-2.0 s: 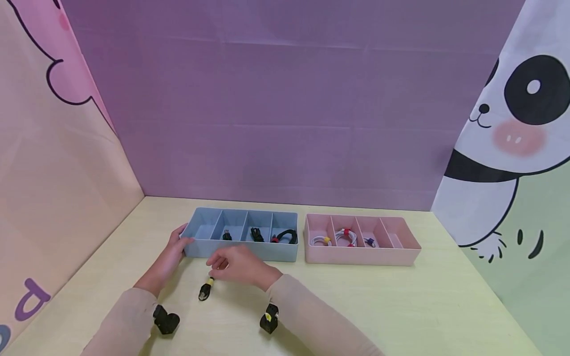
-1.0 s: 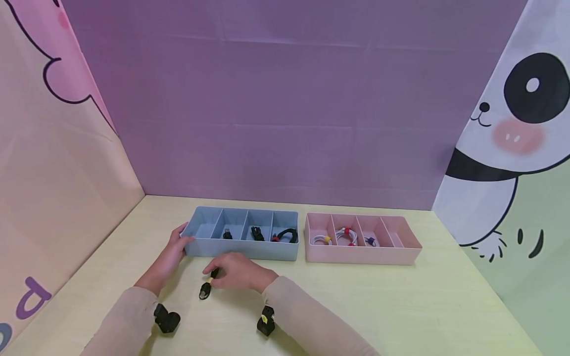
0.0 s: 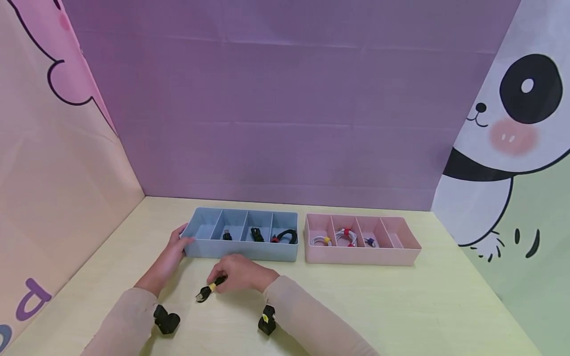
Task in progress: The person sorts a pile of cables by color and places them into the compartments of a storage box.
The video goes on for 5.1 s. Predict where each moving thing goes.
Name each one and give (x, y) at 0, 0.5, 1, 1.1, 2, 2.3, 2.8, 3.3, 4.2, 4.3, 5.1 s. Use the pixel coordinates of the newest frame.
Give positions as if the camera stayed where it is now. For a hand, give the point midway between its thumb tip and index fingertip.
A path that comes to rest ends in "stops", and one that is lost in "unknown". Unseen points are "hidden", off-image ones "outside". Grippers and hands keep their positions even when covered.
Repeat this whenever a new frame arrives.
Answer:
black coiled cable with yellow tie: (211, 288) (212, 287) (212, 280) (212, 279) (213, 255) (212, 251) (212, 238) (208, 230) (204, 225) (203, 224) (201, 236)
right hand: (207, 284) (210, 285) (212, 280) (212, 279) (212, 259) (212, 254) (210, 242) (209, 237) (203, 232) stops

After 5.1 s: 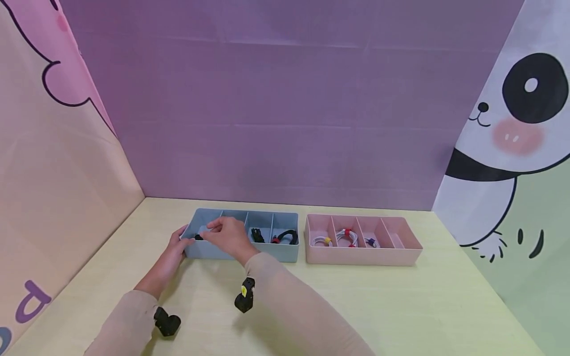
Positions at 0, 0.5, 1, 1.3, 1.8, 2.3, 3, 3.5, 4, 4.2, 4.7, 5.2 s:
right hand: (198, 230) (203, 232) (206, 237) (207, 240) (218, 244) (231, 246) (252, 246) (265, 252) (283, 252) (291, 251) (308, 248) (335, 243)

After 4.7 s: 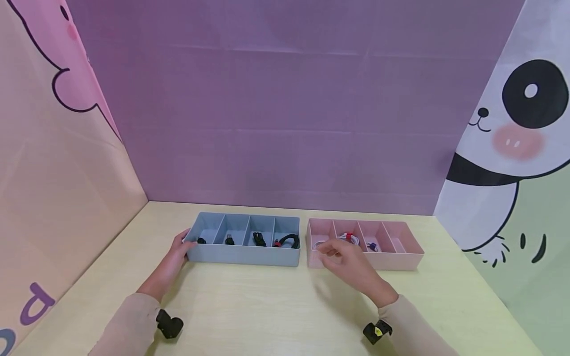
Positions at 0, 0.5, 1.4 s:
right hand: (310, 252) (336, 247) (370, 241)

